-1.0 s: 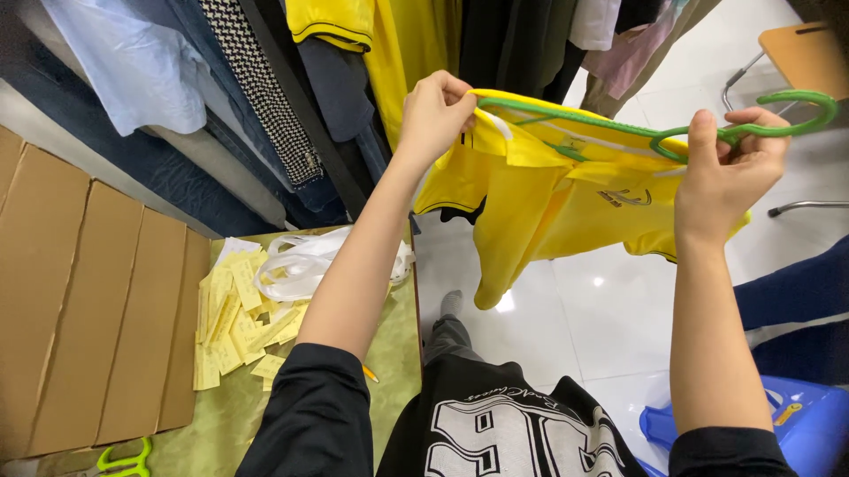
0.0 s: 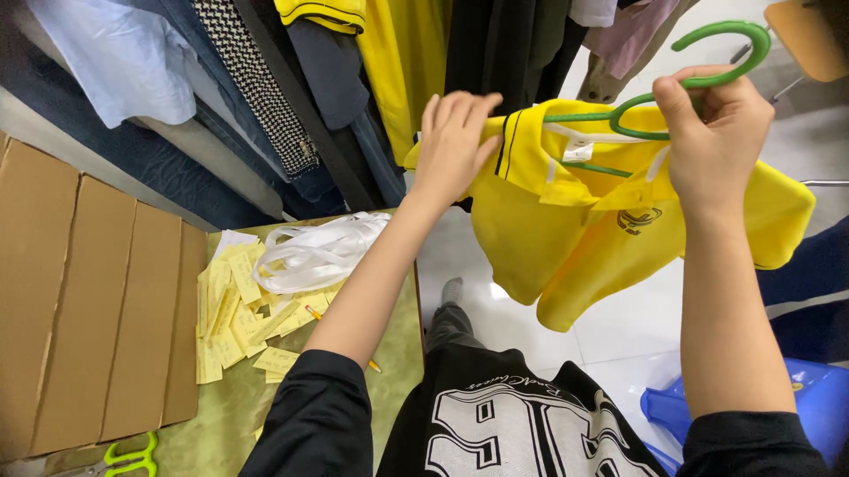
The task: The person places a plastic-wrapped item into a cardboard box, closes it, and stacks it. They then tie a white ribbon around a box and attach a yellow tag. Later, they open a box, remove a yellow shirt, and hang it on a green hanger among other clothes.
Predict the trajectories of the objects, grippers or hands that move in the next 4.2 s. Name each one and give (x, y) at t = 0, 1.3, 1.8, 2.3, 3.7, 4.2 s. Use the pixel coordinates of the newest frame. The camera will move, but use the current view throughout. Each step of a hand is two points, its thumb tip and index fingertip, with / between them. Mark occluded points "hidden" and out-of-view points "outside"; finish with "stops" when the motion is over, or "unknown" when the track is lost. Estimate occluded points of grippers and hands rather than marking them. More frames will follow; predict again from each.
yellow polo shirt: (604, 225) (583, 231) (557, 224) (582, 243) outside outside
green plastic hanger: (639, 119) (572, 114) (614, 131) (562, 80) outside outside
left hand: (491, 136)/(496, 106) (456, 146)/(471, 131) (473, 129)/(496, 119) (458, 63)/(474, 52) outside outside
right hand: (660, 76)/(671, 83) (839, 118)/(837, 165) (729, 180)/(702, 177) (652, 233)/(625, 210) outside outside

